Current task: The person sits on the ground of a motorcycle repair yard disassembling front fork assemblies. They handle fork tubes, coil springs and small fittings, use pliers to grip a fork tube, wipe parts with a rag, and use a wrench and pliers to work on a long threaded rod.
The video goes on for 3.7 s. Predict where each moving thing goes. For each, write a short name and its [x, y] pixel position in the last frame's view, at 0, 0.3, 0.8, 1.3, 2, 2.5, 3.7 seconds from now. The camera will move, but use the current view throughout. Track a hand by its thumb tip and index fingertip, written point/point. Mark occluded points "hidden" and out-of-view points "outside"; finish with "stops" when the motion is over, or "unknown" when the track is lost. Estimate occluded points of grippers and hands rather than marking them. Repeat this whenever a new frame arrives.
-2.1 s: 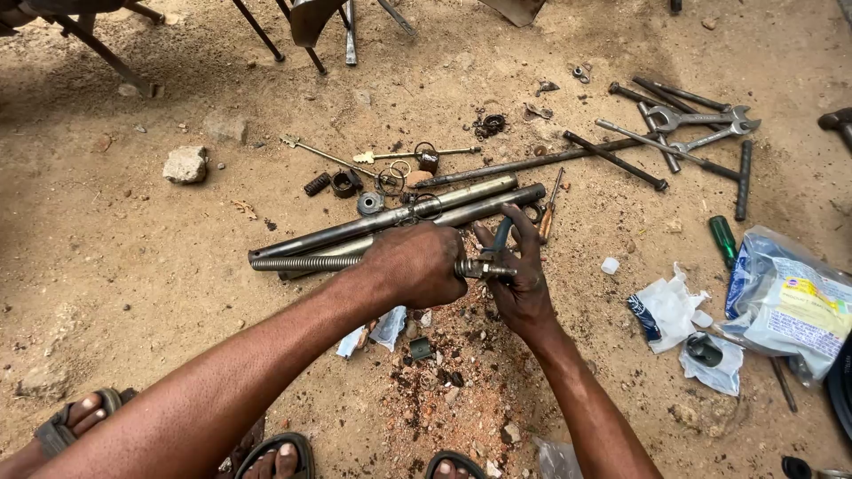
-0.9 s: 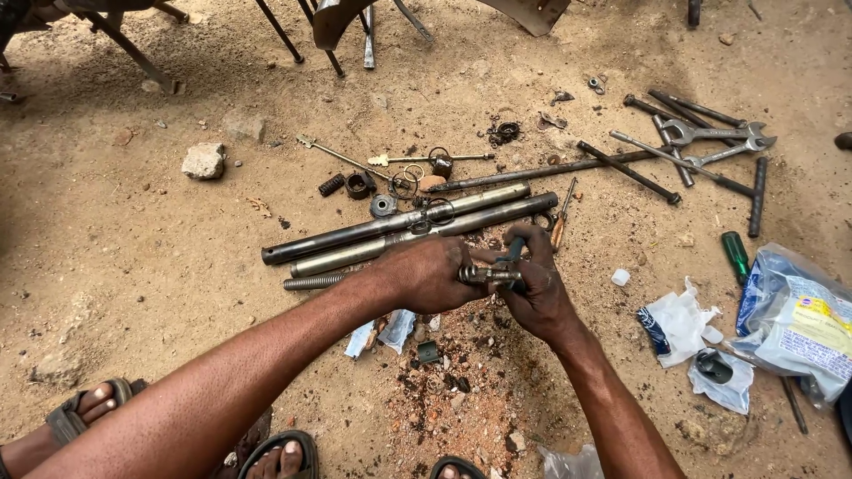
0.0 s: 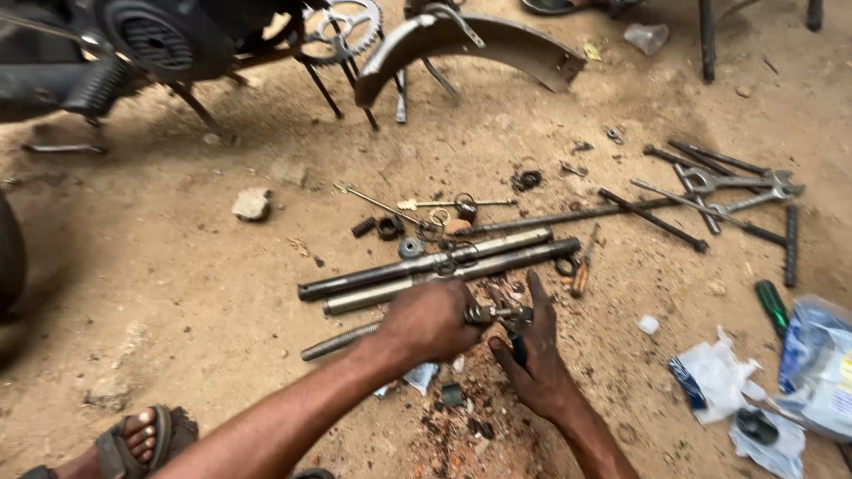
coil spring with threaded rod tip: [406, 329] [402, 315] [405, 302] [381, 292] [412, 281] [686, 370] [338, 366]
long coil spring: hidden hidden hidden hidden [364, 367] [320, 398] [350, 325]
teal-handled pliers: [515, 339] [518, 322] [521, 337] [501, 346] [614, 420] stops
left hand: [479, 331]/[457, 328] [479, 336]/[451, 343] [473, 310]/[468, 305] [481, 289]/[453, 301] [362, 142]/[380, 210] [340, 408]/[327, 384] [357, 334]/[358, 330]
right hand: [493, 344]/[500, 297] [491, 337]/[489, 283] [502, 334]/[508, 337] [483, 355]/[494, 371] [460, 428]/[475, 337] [588, 420]/[589, 389] [361, 434]/[373, 378]

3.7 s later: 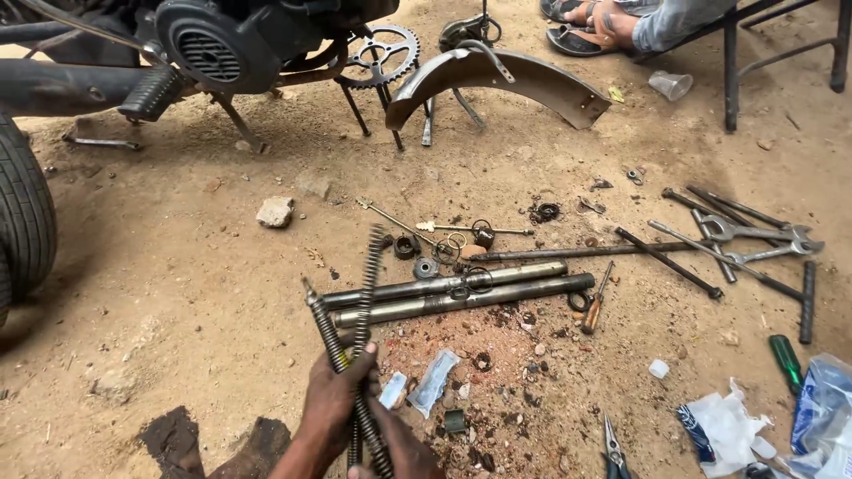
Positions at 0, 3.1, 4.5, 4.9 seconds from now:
coil spring with threaded rod tip: [346, 379] hidden [75, 357] [75, 357]
long coil spring: [362, 339] hidden [132, 317] [132, 317]
left hand: [369, 349]/[369, 344] [577, 414]/[593, 376] [160, 126]/[165, 101] [270, 239]/[276, 224]
right hand: [364, 451]/[380, 394] [577, 391]/[582, 351] [460, 260]/[462, 253] [605, 227]/[604, 232]

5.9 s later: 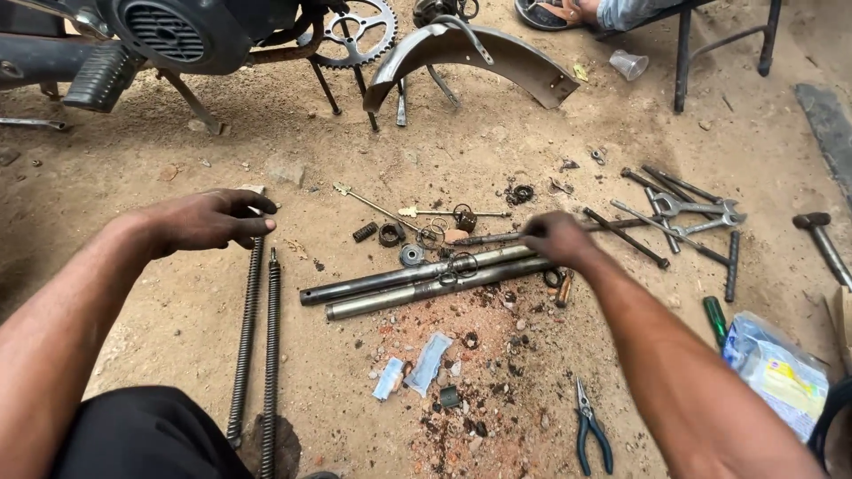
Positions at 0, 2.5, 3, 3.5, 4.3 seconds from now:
thin brass rod with flat notched end: [378, 209] hidden hidden [370, 244] [341, 327]
right hand: [522, 242]/[521, 239] outside outside [657, 364]/[647, 345] [551, 320]/[542, 291]

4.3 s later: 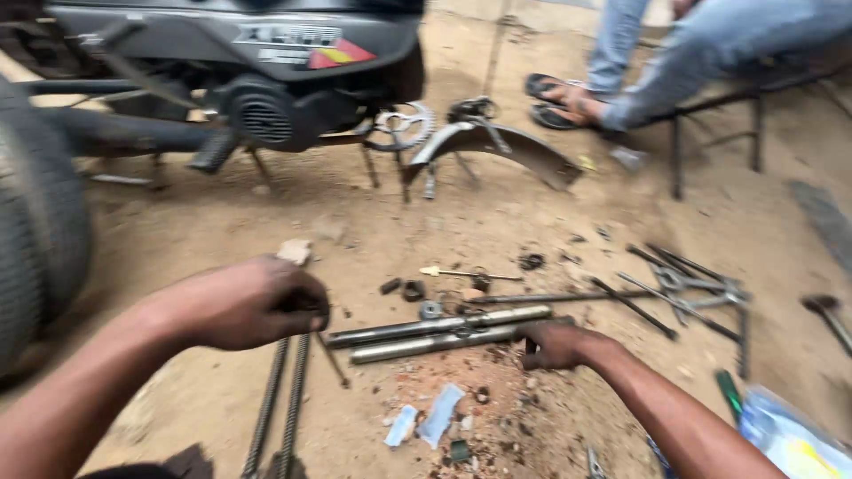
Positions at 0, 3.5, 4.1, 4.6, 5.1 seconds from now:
thin brass rod with flat notched end: [324, 346] hidden hidden [324, 214] [410, 260]
dark brown rag: hidden outside [214, 431] [450, 357] [668, 360]
left hand: [324, 328]/[326, 312] [385, 183]/[376, 180] [239, 163]/[242, 174] [314, 169]/[305, 183] [397, 228]/[397, 238]
right hand: [529, 372]/[524, 345] outside [193, 350]/[174, 342] [510, 288]/[501, 283] [685, 315]/[670, 304]

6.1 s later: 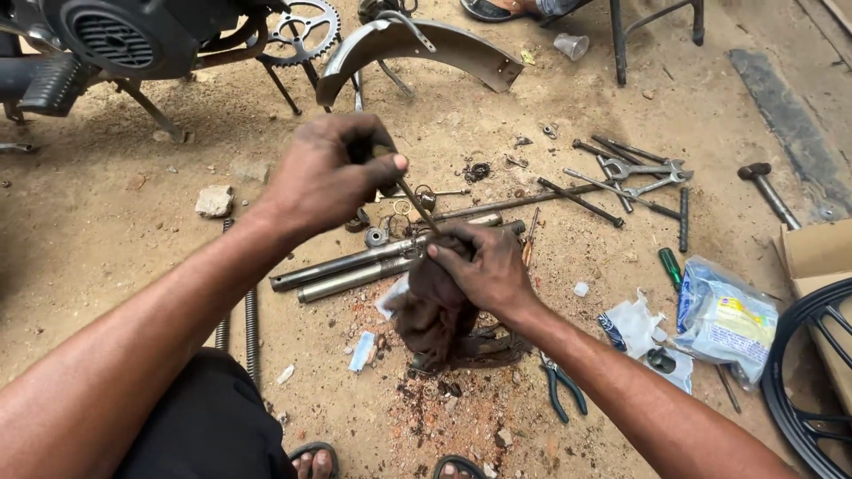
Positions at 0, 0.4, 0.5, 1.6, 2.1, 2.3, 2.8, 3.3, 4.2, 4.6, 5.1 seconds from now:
thin brass rod with flat notched end: [413, 198] [421, 199] [424, 203] [457, 204] [458, 207] [461, 215] [470, 207] [435, 209] [475, 337] [454, 315] [545, 316]
dark brown rag: [439, 313] [449, 315] [457, 318] [440, 298] [496, 251] [487, 268] [501, 260] [452, 315] [407, 341] stops
left hand: [399, 160]/[386, 170] [381, 150]/[378, 156] [380, 149]/[378, 154] [451, 212]/[453, 209] [456, 200]/[466, 205] [460, 218]/[467, 225] [459, 217]/[461, 211] [469, 187]/[466, 195] [470, 306]/[470, 311] [459, 304]/[464, 308] [563, 351]/[554, 313]
right hand: [436, 249]/[437, 235] [481, 263]/[483, 233] [488, 261]/[486, 234] [435, 244]/[430, 239] [496, 171]/[503, 139] [479, 190]/[479, 174] [519, 182]/[522, 165] [484, 271]/[485, 242] [586, 374]/[628, 355] outside outside

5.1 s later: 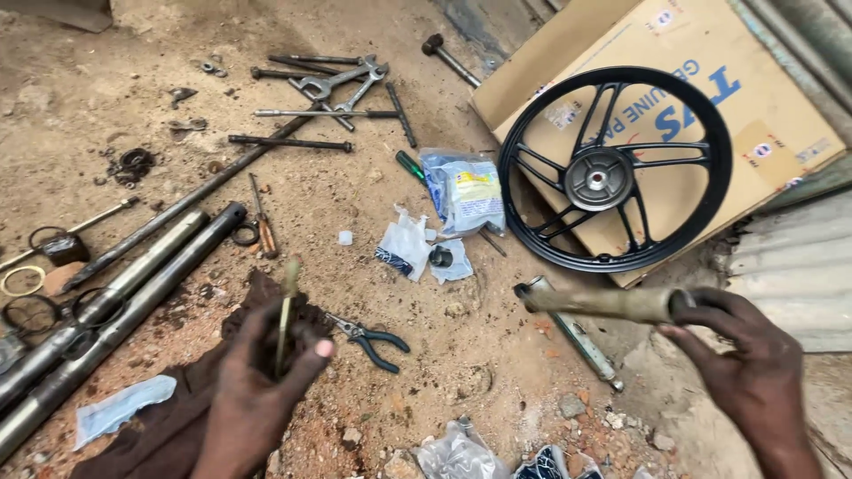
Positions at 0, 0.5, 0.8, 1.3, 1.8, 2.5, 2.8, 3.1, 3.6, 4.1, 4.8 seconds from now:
thin brass rod with flat notched end: [285, 322] [189, 365] [226, 419] [328, 340] [340, 478] [243, 462] hidden hidden hidden hidden hidden
beige outer fork tube: [612, 305] outside outside outside outside outside outside outside outside outside outside
left hand: [323, 350]/[298, 307] [277, 401]/[181, 291] [261, 455]/[205, 358] [253, 448]/[206, 395] [285, 448]/[269, 382] [295, 450]/[267, 389] [296, 452]/[268, 384] [299, 449]/[272, 396] [263, 400]/[216, 398] [211, 395]/[183, 401] [195, 394]/[160, 409]
right hand: [654, 333]/[666, 314] outside/[228, 444] [269, 464]/[188, 418] [390, 352]/[372, 325] outside/[331, 466] outside/[245, 458] outside outside outside/[194, 468] [237, 472]/[225, 439] [246, 449]/[246, 438]

